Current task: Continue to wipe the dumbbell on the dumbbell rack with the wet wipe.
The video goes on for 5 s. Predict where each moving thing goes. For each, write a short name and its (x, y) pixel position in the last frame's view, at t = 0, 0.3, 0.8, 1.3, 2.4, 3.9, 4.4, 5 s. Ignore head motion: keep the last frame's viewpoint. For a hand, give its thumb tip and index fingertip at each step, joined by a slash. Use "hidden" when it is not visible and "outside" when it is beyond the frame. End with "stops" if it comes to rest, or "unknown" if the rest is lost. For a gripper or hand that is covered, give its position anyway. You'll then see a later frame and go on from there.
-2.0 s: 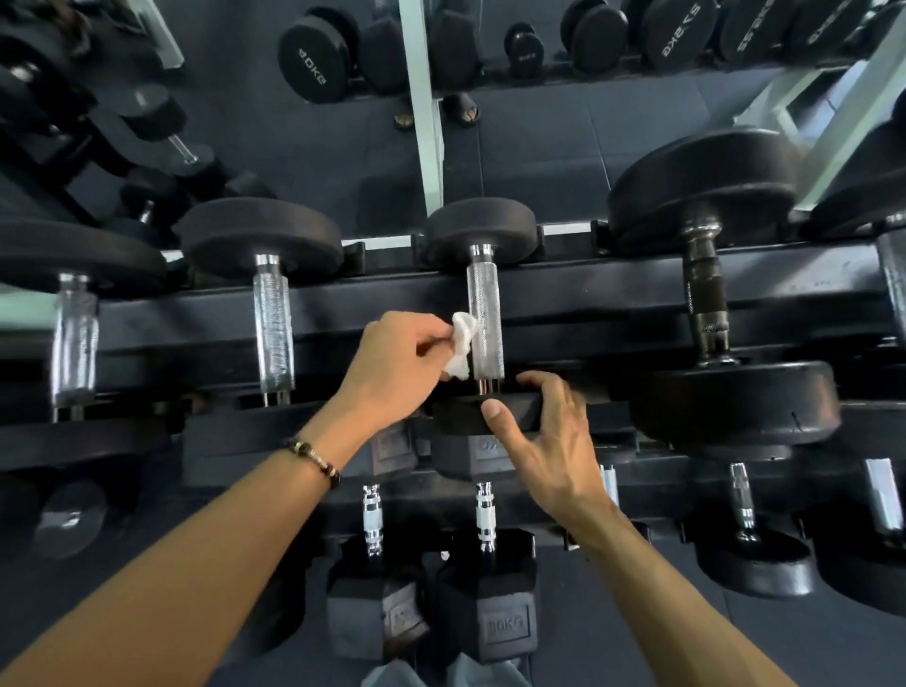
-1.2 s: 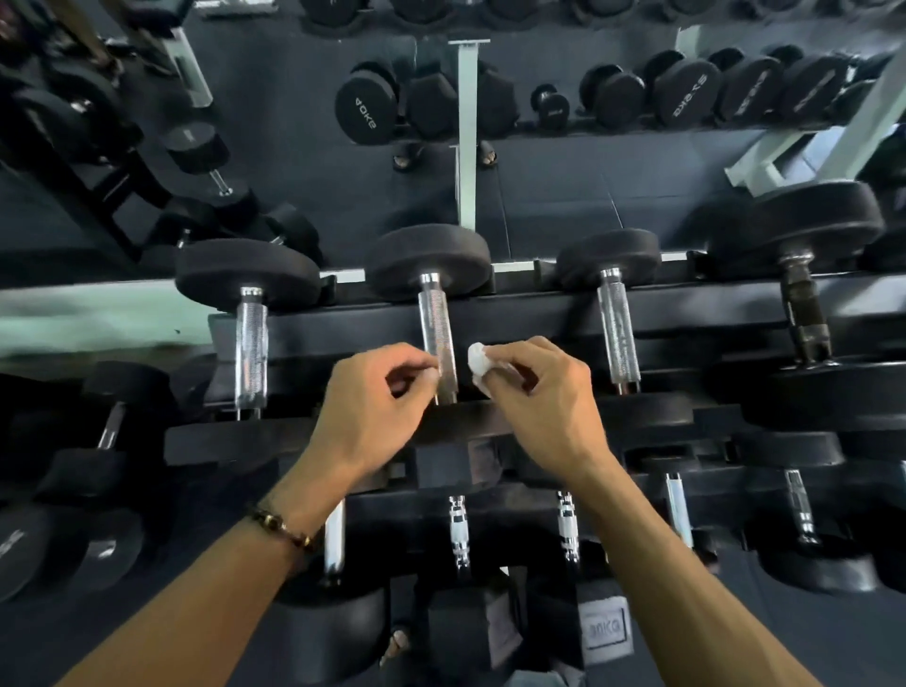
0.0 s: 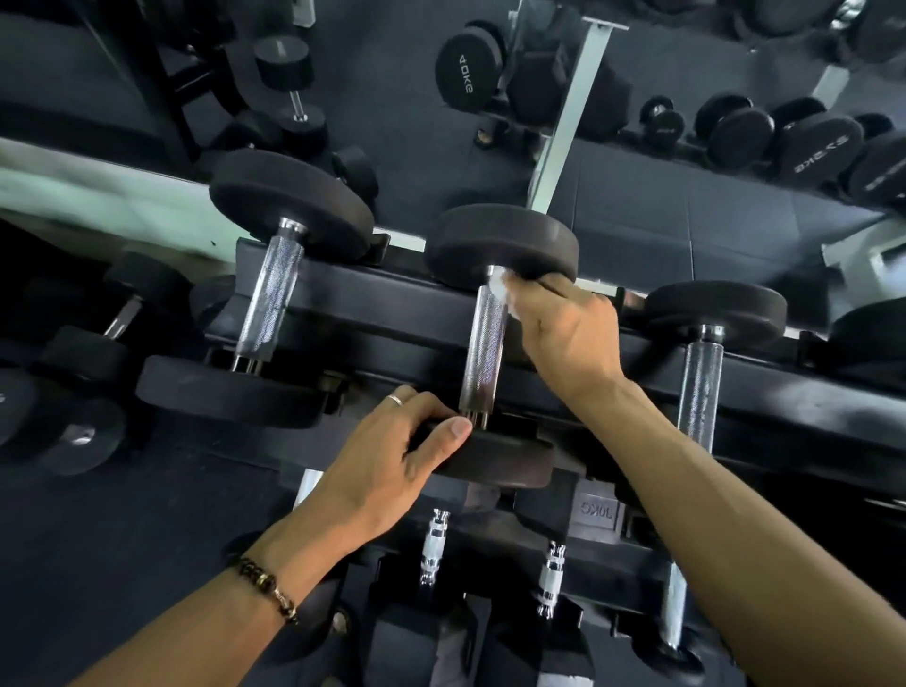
white wet wipe: (498, 285) (495, 341) (476, 337) (463, 382) (463, 389) (503, 330) (506, 309) (490, 400)
left hand: (465, 419)/(464, 433) (463, 416)/(460, 435) (464, 415)/(455, 440) (459, 413)/(453, 442) (462, 417)/(450, 444) (463, 417)/(451, 443) (458, 414)/(446, 442) (462, 417)/(442, 443)
right hand: (523, 302)/(503, 286) (513, 342)/(502, 341) (485, 333)/(473, 345) (477, 385)/(463, 395) (484, 384)/(482, 392) (510, 332)/(503, 318) (512, 303)/(503, 291) (491, 405)/(499, 404)

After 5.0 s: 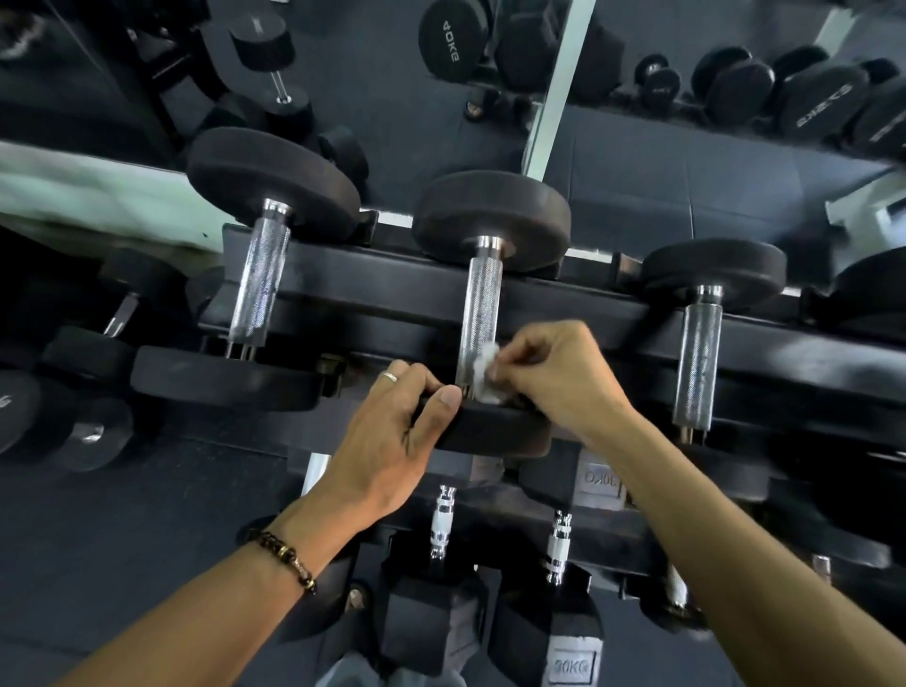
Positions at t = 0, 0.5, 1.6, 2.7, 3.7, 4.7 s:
white wet wipe: (487, 373) (497, 355) (499, 318) (507, 292) (496, 338) (503, 294)
right hand: (488, 378)/(496, 376) (492, 362)/(506, 354) (495, 325)/(477, 314) (497, 286)/(489, 284) (492, 344)/(469, 328) (502, 302)/(480, 282)

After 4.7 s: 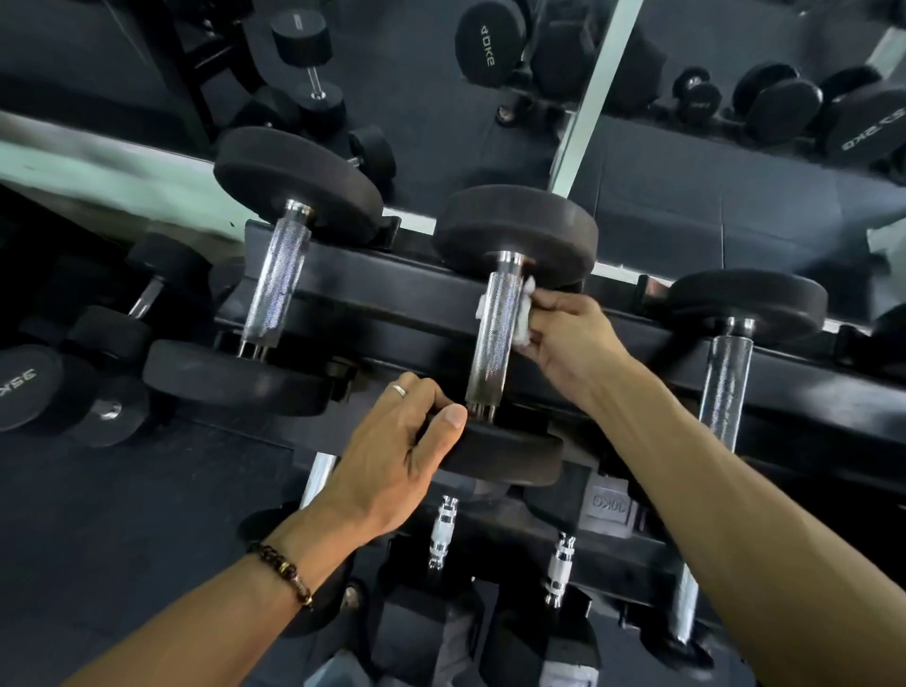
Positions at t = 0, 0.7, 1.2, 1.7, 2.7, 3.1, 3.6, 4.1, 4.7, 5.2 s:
white wet wipe: (522, 312) (531, 304) (534, 387) (442, 296) (482, 265) (494, 269) (474, 365) (468, 392) stops
left hand: (461, 403)/(442, 435) (457, 410)/(444, 436) (485, 408)/(486, 367) (453, 294)/(436, 294) (493, 282)/(489, 275) (493, 292)/(506, 282) (466, 368)/(496, 365) (463, 401)/(484, 387) (451, 381)/(482, 374) (450, 378)/(487, 374)
right hand: (520, 319)/(499, 298) (526, 316)/(511, 296) (541, 371)/(525, 358) (515, 387)/(517, 375) (500, 397)/(507, 387) (510, 398)/(511, 390) (513, 397)/(513, 391) stops

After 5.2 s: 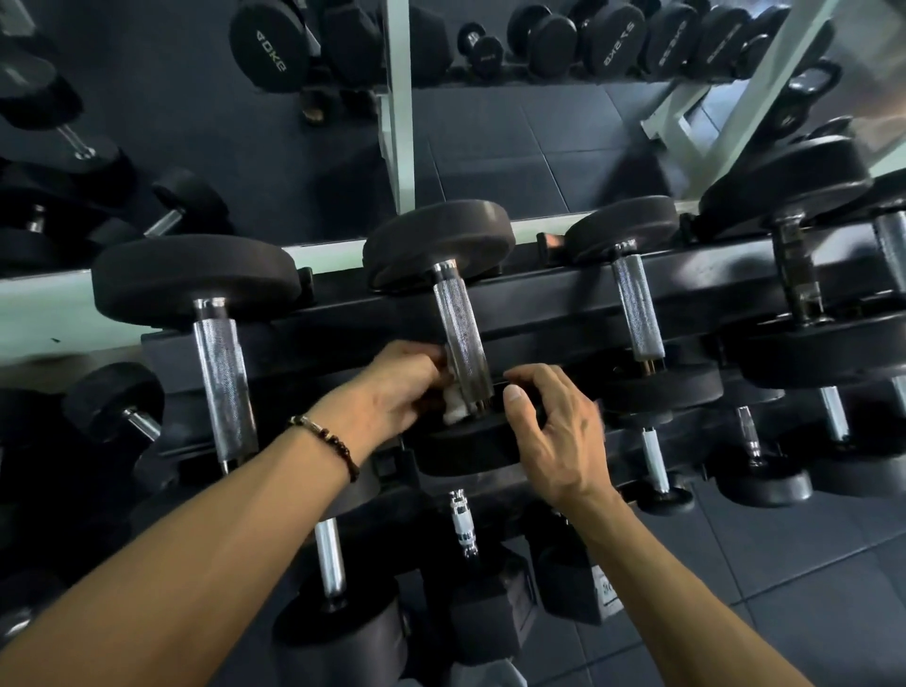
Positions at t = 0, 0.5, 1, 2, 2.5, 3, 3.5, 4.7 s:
white wet wipe: (453, 399) (439, 335) (461, 399) (435, 315) (445, 349) (416, 429) (236, 479) (210, 373)
left hand: (433, 392)/(462, 372) (430, 332)/(451, 295) (464, 389)/(486, 370) (429, 316)/(444, 284) (437, 355)/(457, 327) (400, 420)/(414, 402) (218, 483)/(219, 447) (167, 528)/(193, 481)
right hand: (514, 383)/(502, 381) (516, 381)/(504, 380) (519, 382)/(504, 383) (520, 381)/(504, 386) (517, 382)/(503, 390) (383, 481)/(388, 382) (169, 469)/(223, 476) (239, 365)/(211, 360)

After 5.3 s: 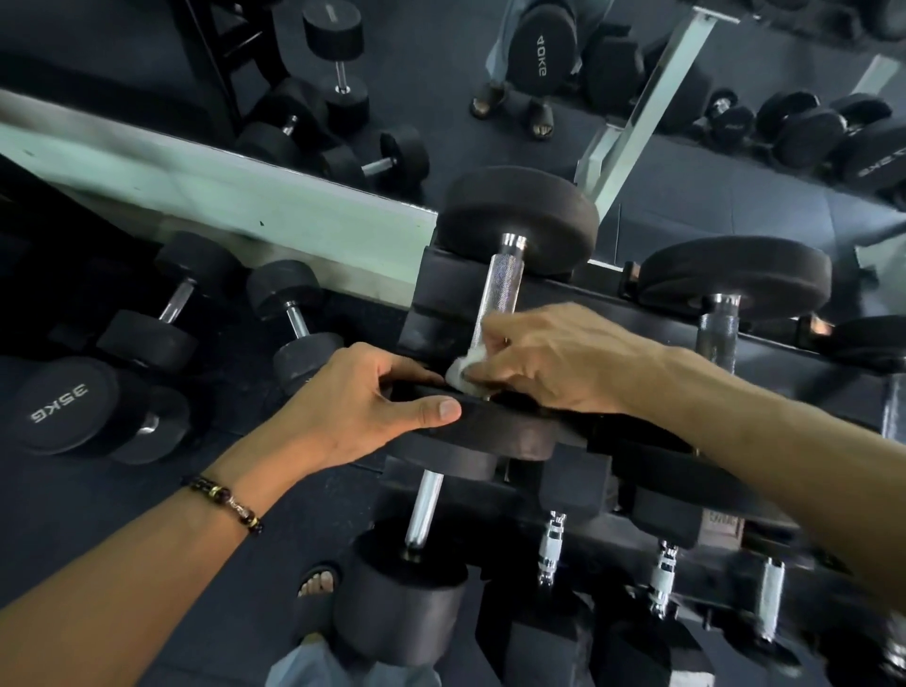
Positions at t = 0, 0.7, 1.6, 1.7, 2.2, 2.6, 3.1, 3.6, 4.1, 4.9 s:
white wet wipe: (466, 371) (485, 306) (507, 298) (497, 316) (523, 267) (509, 316) (490, 385) (512, 348) (507, 370) (525, 291)
right hand: (499, 371)/(470, 377) (511, 317)/(485, 316) (510, 313)/(502, 310) (502, 332)/(497, 320) (515, 246)/(509, 278) (504, 280)/(513, 331) (474, 365)/(513, 406) (500, 356)/(489, 368) (508, 384)/(496, 385) (519, 303)/(511, 291)

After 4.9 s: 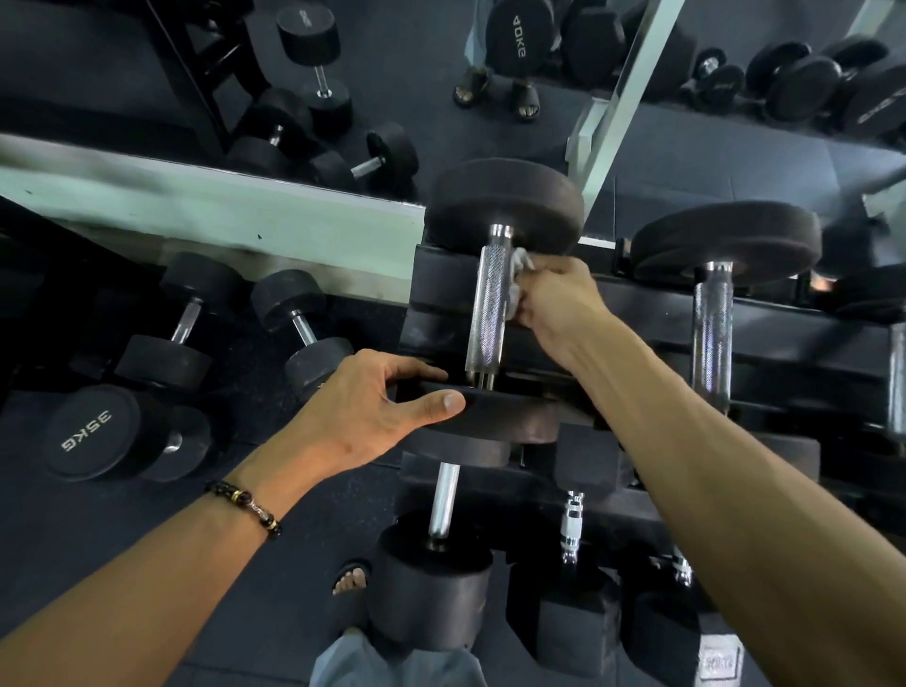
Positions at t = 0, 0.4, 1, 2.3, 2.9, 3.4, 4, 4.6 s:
white wet wipe: (518, 279) (511, 290) (516, 268) (480, 328) (472, 255) (473, 288) (480, 248) (474, 265)
left hand: (464, 399)/(454, 378) (463, 401)/(454, 380) (464, 399)/(452, 379) (481, 363)/(481, 282) (469, 270)/(463, 292) (488, 305)/(482, 291) (479, 271)/(500, 256) (476, 279)/(487, 276)
right hand: (514, 291)/(503, 280) (504, 299)/(486, 296) (508, 276)/(488, 267) (493, 322)/(497, 314) (492, 360)/(509, 358) (491, 367)/(509, 353) (493, 367)/(508, 357) (496, 367)/(503, 361)

